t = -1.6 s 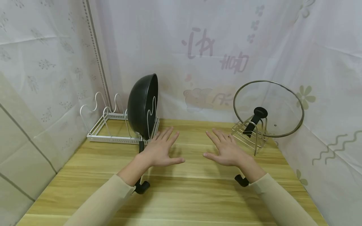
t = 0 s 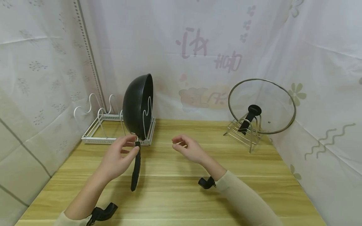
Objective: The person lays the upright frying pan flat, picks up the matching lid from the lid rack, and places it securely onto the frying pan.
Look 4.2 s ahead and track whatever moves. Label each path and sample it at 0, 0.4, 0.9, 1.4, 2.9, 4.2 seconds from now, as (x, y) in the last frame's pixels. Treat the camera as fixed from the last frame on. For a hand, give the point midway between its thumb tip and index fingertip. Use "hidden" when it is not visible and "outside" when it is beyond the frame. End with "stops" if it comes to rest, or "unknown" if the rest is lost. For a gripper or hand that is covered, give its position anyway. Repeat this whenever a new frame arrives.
left hand: (132, 142) (128, 146) (134, 158) (141, 169) (140, 173) (139, 172)
right hand: (167, 144) (160, 145) (155, 144) (143, 145) (125, 143) (127, 141)

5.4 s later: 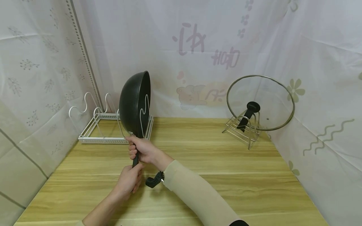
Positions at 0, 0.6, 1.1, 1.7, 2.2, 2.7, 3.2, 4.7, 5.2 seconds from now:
black frying pan: (135, 105) (135, 103) (132, 98) (130, 93) (129, 87) (127, 82) (125, 76) (139, 73) (144, 73)
left hand: (136, 173) (135, 172) (135, 172) (134, 171) (134, 170) (134, 169) (133, 169) (139, 167) (141, 167)
right hand: (124, 142) (124, 141) (122, 139) (120, 138) (120, 137) (118, 137) (118, 136) (126, 132) (130, 130)

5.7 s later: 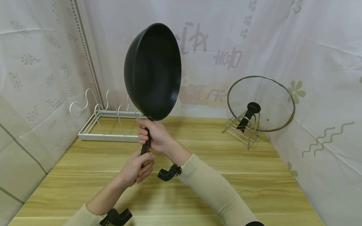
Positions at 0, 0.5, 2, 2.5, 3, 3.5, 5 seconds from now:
black frying pan: (153, 73) (158, 75) (174, 87) (177, 91) (180, 94) (185, 100) (190, 115)
left hand: (143, 164) (146, 162) (148, 156) (153, 154) (158, 155) (162, 155) (171, 162)
right hand: (137, 125) (141, 124) (156, 121) (159, 121) (163, 123) (168, 126) (175, 136)

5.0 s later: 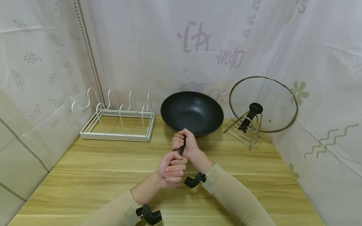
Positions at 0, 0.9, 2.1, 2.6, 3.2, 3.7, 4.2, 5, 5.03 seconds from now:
black frying pan: (192, 115) (193, 121) (193, 125) stops
left hand: (172, 162) (174, 165) (175, 170) (177, 171) (182, 167) (175, 166) (164, 163) (164, 156) (164, 156)
right hand: (177, 136) (178, 140) (178, 145) (175, 145) (173, 149) (180, 153) (194, 155) (212, 140) (213, 139)

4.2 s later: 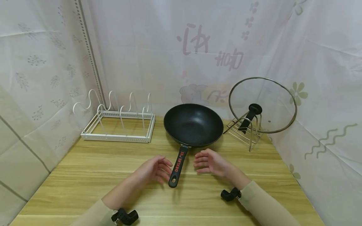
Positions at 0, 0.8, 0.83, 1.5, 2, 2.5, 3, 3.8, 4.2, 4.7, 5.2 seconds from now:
left hand: (164, 163) (164, 156) (164, 156) (174, 157) (177, 160) (177, 160) (175, 160) (170, 160) (166, 159) (162, 156) (159, 154)
right hand: (193, 156) (212, 141) (212, 140) (221, 126) (220, 123) (219, 123) (219, 124) (219, 126) (219, 127) stops

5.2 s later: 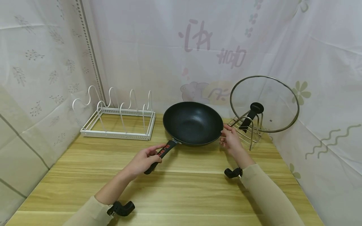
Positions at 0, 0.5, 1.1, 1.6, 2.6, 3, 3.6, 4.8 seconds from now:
left hand: (159, 153) (157, 151) (155, 149) (153, 147) (149, 145) (148, 143) (147, 142) (145, 139)
right hand: (219, 128) (219, 129) (219, 130) (218, 131) (217, 132) (217, 133) (217, 134) (216, 136)

